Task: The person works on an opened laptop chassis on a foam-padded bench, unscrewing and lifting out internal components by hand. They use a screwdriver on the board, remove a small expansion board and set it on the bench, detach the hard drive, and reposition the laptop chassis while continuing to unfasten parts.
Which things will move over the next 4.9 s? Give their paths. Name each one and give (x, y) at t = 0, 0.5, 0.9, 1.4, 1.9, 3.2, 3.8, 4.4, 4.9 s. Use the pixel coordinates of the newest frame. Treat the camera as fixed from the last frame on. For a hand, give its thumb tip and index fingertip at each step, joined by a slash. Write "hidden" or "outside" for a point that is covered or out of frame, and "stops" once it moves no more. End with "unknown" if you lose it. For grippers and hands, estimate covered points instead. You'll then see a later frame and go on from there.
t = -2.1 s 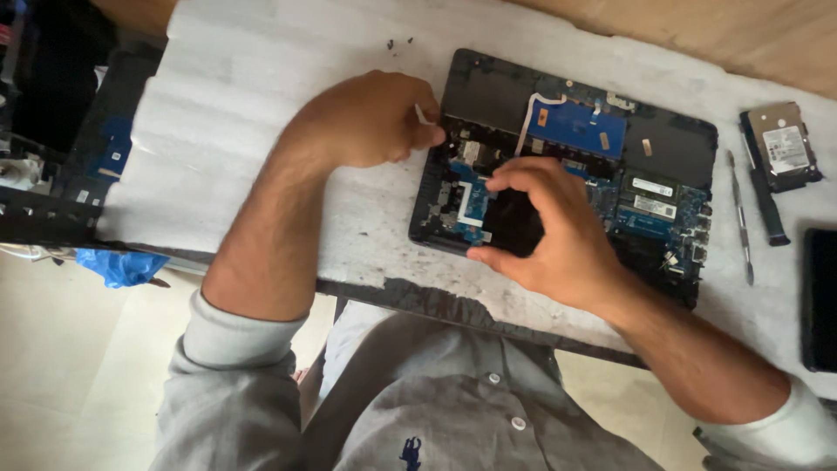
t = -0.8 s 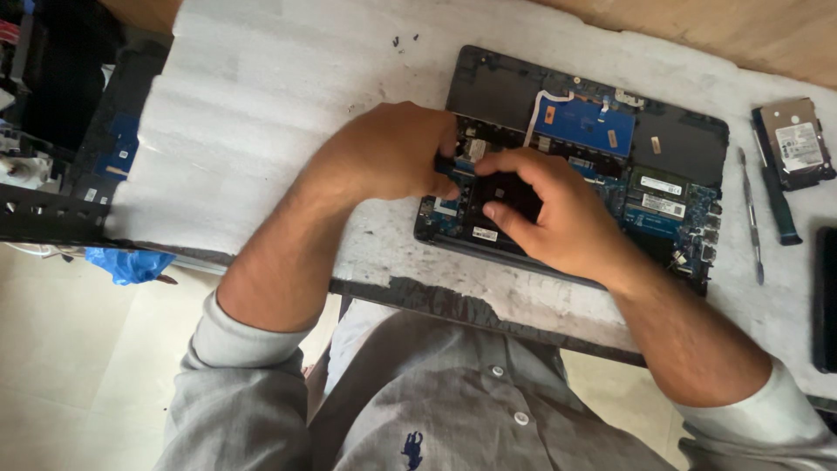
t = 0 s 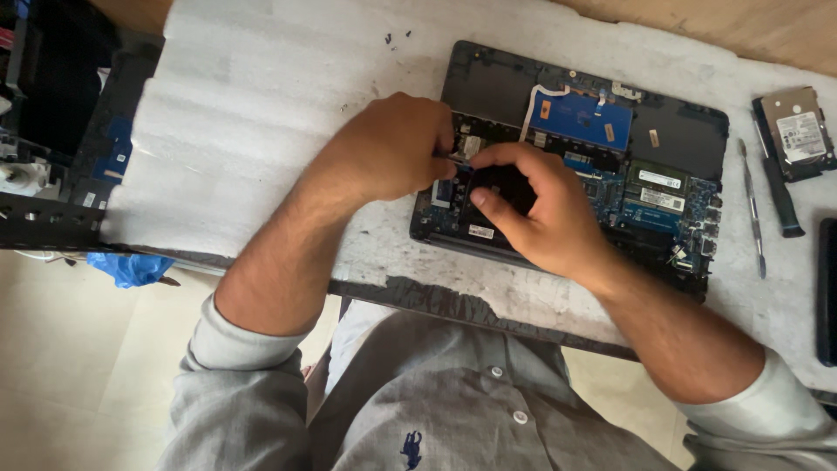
left hand: (449, 173)/(438, 150) (453, 174)/(440, 165) (456, 173)/(444, 160) (454, 175)/(442, 163) (447, 172)/(444, 160) (442, 157)/(441, 158) (435, 176)/(432, 152) stops
right hand: (473, 201)/(477, 166) (473, 198)/(480, 166) (475, 196)/(480, 166) (502, 167)/(495, 154) (500, 173)/(493, 160) (490, 186)/(486, 169) (501, 167)/(488, 154) (490, 157)/(446, 156) (461, 153)/(451, 149)

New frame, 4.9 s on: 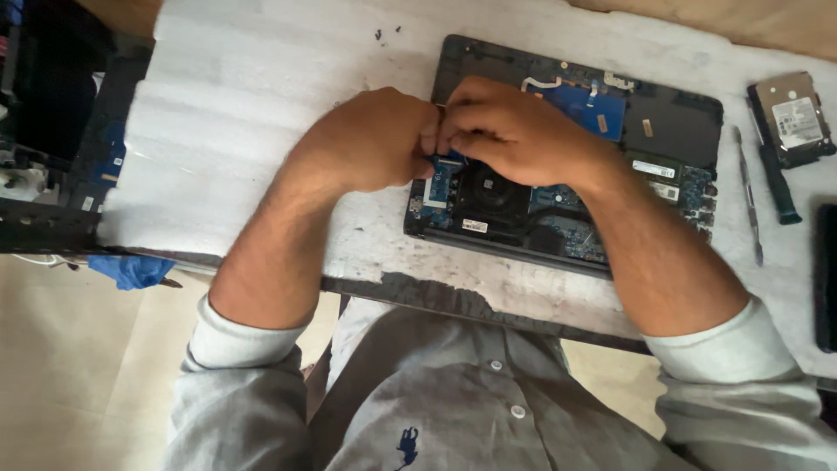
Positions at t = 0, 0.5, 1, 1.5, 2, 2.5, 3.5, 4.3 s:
small blue circuit board: (437, 187) (437, 187) (440, 187) (397, 73) (400, 74) (408, 80) (423, 89) (425, 102)
left hand: (426, 173)/(427, 151) (422, 176)/(422, 152) (427, 174)/(423, 156) (398, 38)/(414, 30) (421, 21)/(426, 46) (445, 35)/(421, 60) (453, 97)/(436, 107) (446, 105)/(435, 102)
right hand: (454, 148)/(445, 145) (453, 145)/(450, 137) (458, 155)/(449, 142) (457, 155)/(446, 144) (456, 195)/(441, 171) (448, 219)/(444, 207) (459, 209)/(453, 199) (468, 215)/(457, 206)

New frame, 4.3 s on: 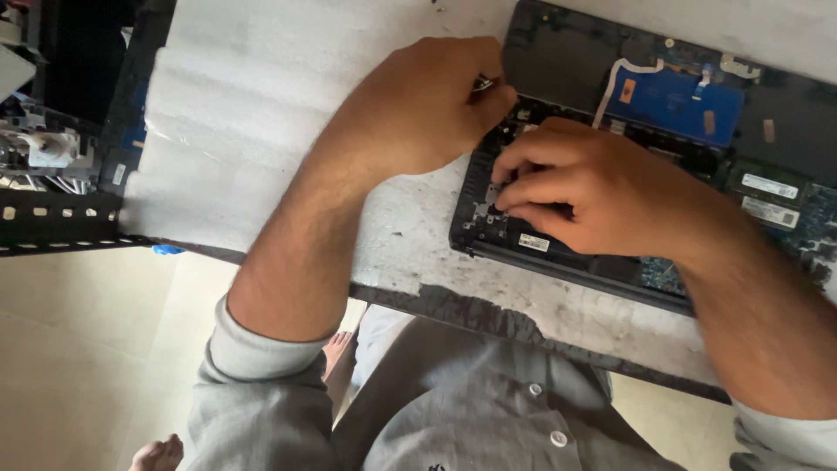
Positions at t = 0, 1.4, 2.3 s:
left hand: (506, 92)/(492, 86) (470, 226)/(468, 197) (467, 200)/(460, 187)
right hand: (519, 222)/(507, 210) (787, 114)/(796, 103) unknown

